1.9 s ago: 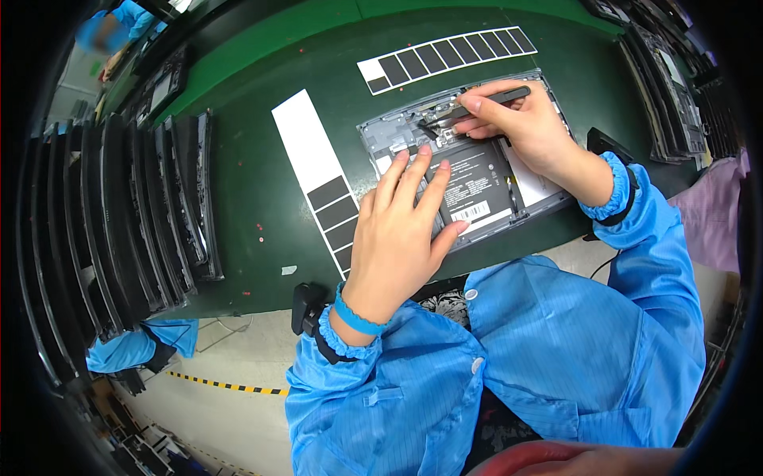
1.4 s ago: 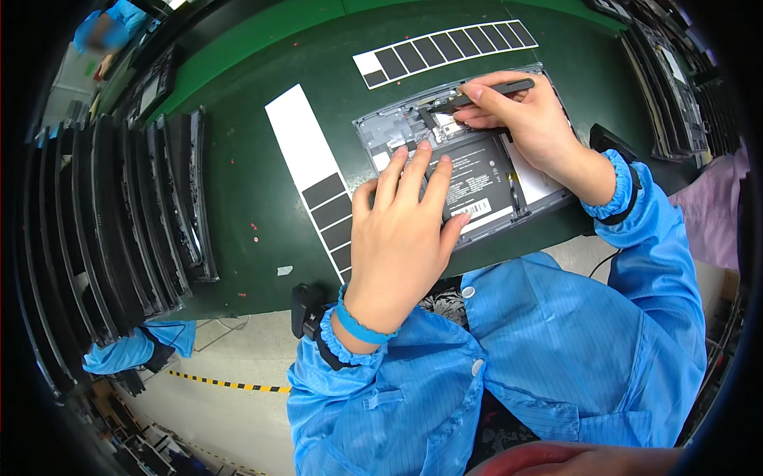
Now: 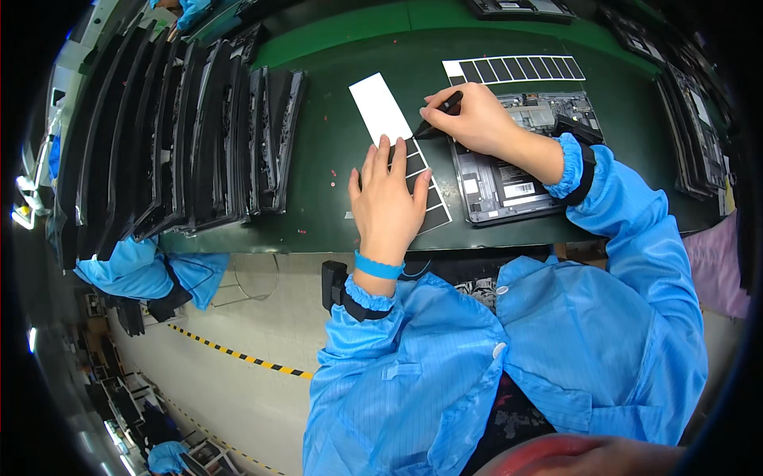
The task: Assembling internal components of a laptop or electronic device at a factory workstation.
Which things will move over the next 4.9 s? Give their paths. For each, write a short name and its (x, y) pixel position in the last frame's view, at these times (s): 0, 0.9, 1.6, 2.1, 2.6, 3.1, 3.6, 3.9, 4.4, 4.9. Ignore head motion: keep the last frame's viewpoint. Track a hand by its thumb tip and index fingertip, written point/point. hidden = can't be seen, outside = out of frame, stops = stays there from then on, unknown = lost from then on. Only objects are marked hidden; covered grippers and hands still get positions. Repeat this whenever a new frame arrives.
black tweezers: (440, 113) (437, 113) (436, 118) (562, 72) (601, 93) (595, 101) (598, 96) (613, 95) (623, 98) (636, 103)
open laptop chassis with battery: (525, 157) (525, 157) (525, 157) (525, 157) (525, 157) (525, 157) (525, 157) (525, 157) (523, 151) (545, 144)
small black tape piece: hidden hidden hidden (506, 94) (570, 97) (567, 108) (567, 108) (567, 108) hidden hidden
right hand: (426, 112)/(429, 110) (425, 113)/(428, 112) (422, 122)/(421, 115) (547, 72)/(532, 67) (600, 85)/(594, 86) (598, 93)/(593, 95) (596, 91)/(584, 91) (608, 90)/(594, 84) (600, 140)/(600, 113) (622, 138)/(625, 106)

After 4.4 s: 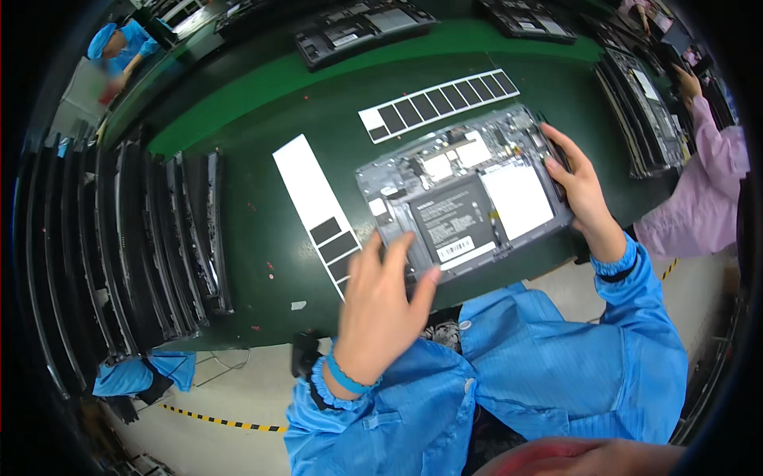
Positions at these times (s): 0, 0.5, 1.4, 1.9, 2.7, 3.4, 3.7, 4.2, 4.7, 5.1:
black tweezers: (569, 109) (587, 117) hidden hidden hidden hidden (413, 86) (417, 98) (430, 78) (519, 115)
open laptop chassis with battery: (465, 194) (489, 194) (253, 44) (182, 109) stops
open laptop chassis with battery: (364, 31) (364, 31) (364, 31) (364, 31) (364, 40) (482, 203) (480, 210) stops
left hand: (428, 269)/(404, 231) (466, 130)/(423, 153) (374, 264)/(347, 223) (379, 266)/(349, 229) (326, 276)/(291, 233) (400, 243)/(364, 219) (369, 134)/(365, 116) (390, 154)/(386, 130) (391, 150)/(386, 134) (412, 118)/(397, 130)
right hand: (547, 158)/(543, 127) (574, 161)/(574, 121) outside (275, 22)/(280, 8) outside (551, 143)/(545, 125) (404, 73)/(401, 90) (406, 99)/(405, 100) (416, 78)/(408, 81) (517, 108)/(506, 108)

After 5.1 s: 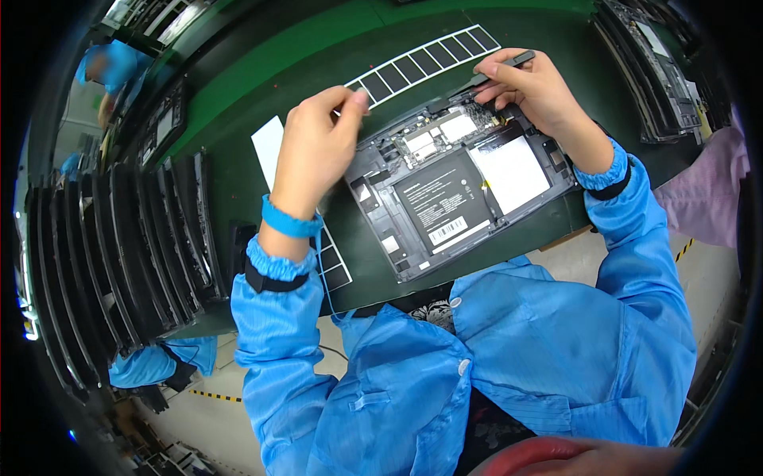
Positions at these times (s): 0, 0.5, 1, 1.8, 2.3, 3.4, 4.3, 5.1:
black tweezers: (491, 74) (485, 79) (485, 82) (487, 79) (493, 66) (318, 162) (446, 112) (436, 101)
small black tape piece: hidden hidden hidden hidden hidden (306, 197) (400, 152) hidden
left hand: (366, 97)/(357, 110) (428, 117)/(419, 127) (438, 114)/(423, 129) (443, 111)/(420, 126) (329, 173)/(322, 196) (337, 233)/(297, 197) (431, 250)/(422, 189) (453, 220)/(423, 168)
right hand: (486, 66)/(477, 68) (481, 75)/(472, 74) (474, 82)/(468, 81) (476, 77)/(469, 78) (486, 58)/(476, 61) (307, 172)/(316, 161) (437, 111)/(426, 113) (431, 104)/(418, 100)

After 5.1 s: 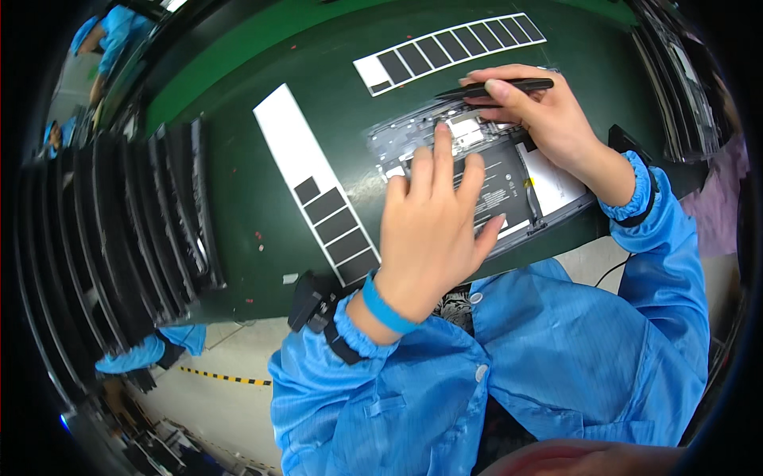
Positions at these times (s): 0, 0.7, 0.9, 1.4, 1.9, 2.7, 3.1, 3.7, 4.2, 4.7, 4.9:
black tweezers: (495, 88) (344, 130) (339, 136) (412, 82) (572, 70) (573, 84) (568, 82) (560, 62) (597, 105) hidden hidden
open laptop chassis with battery: (483, 181) (483, 181) (483, 181) (483, 181) (483, 181) (483, 181) (483, 181) (483, 181) (483, 181) (485, 129) outside
small black tape piece: hidden hidden (318, 176) (347, 140) (523, 89) (530, 110) hidden hidden hidden hidden hidden
left hand: (491, 217)/(471, 156) (354, 205)/(306, 172) (353, 202)/(307, 171) (346, 205)/(307, 179) (554, 195)/(563, 141) (542, 187)/(553, 155) (545, 196)/(556, 140) (545, 188)/(552, 130) (547, 178)/(551, 119) (430, 249)/(383, 168) (356, 230)/(307, 187)
right hand: (492, 91)/(473, 82) (330, 138)/(341, 129) (326, 144)/(335, 134) (387, 90)/(380, 84) (569, 61)/(557, 61) (569, 78)/(560, 77) (567, 74)/(556, 73) (559, 54)/(546, 52) (594, 97)/(578, 84) (592, 95)/(584, 60) outside

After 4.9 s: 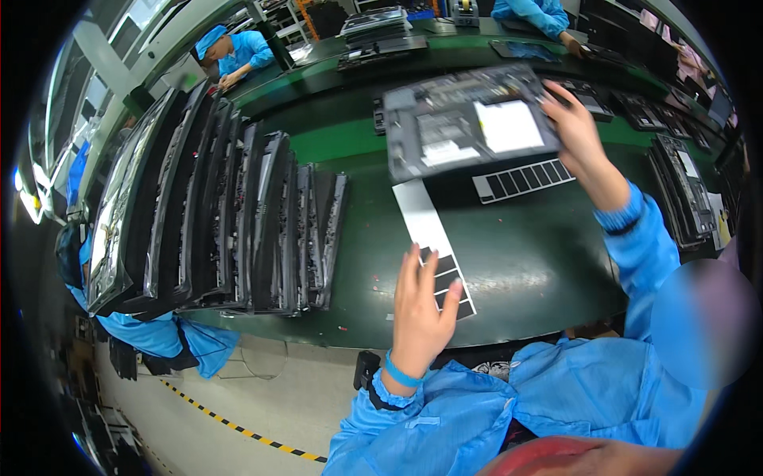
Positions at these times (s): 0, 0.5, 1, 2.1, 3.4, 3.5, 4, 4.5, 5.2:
black tweezers: hidden hidden hidden (585, 178) (567, 172) (587, 182) (577, 195) (576, 196) (562, 201)
open laptop chassis with battery: (473, 121) (307, 130) (307, 130) (307, 130) (307, 130) (307, 130) (307, 130) (307, 130) hidden
open laptop chassis with battery: (483, 115) (483, 115) (407, 110) (547, 263) stops
small black tape piece: hidden hidden hidden (497, 196) (542, 190) (561, 195) (559, 202) (556, 207) (555, 210)
left hand: (457, 285)/(430, 250) (467, 304)/(439, 269) (465, 307)/(438, 270) (496, 237)/(484, 214) (480, 195)/(480, 187) (498, 196)/(504, 188) (539, 217)/(528, 215) (537, 217)/(529, 221) (533, 212)/(524, 217)
right hand: (543, 102)/(542, 83) (360, 97)/(359, 87) (446, 93)/(452, 82) (580, 177)/(568, 172) (563, 167)/(553, 166) (582, 175)/(573, 173) (578, 192)/(567, 191) (575, 189)/(567, 194) (570, 190)/(565, 198)

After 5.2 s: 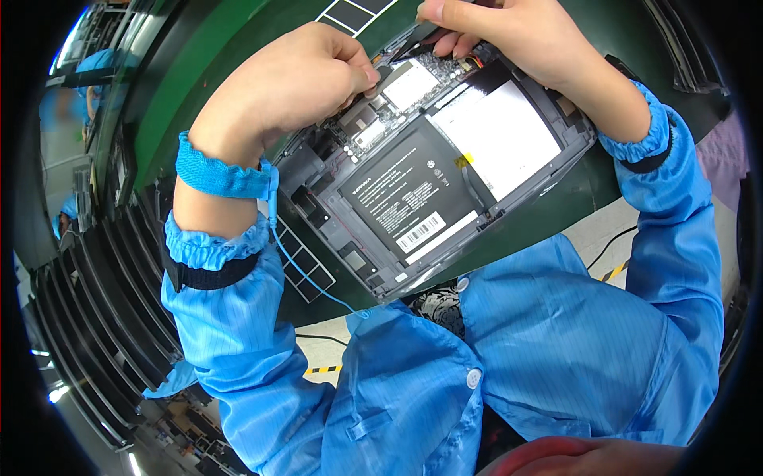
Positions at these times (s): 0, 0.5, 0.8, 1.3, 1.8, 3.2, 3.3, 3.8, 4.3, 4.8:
black tweezers: (420, 33) (416, 32) (422, 30) (434, 25) (444, 14) (420, 5) (378, 23) (254, 175) (301, 66) (390, 72)
small black tape piece: hidden hidden hidden hidden hidden (244, 228) (244, 228) (249, 222) (242, 172) (338, 155)
left hand: (373, 75)/(360, 91) (374, 74)/(356, 90) (378, 71)/(358, 92) (371, 64)/(350, 91) (376, 68)/(345, 84) (211, 224)/(211, 215) (222, 237)/(218, 227) (288, 221)/(252, 203) (266, 225)/(241, 209) (399, 224)/(405, 191)
right hand: (424, 6)/(428, 24) (420, 10)/(422, 25) (421, 9)/(420, 22) (424, 15)/(419, 25) (425, 16)/(424, 30) (369, 15)/(364, 20) (324, 53)/(329, 50) (243, 193)/(254, 172) (266, 85)/(272, 71) (369, 79)/(371, 84)

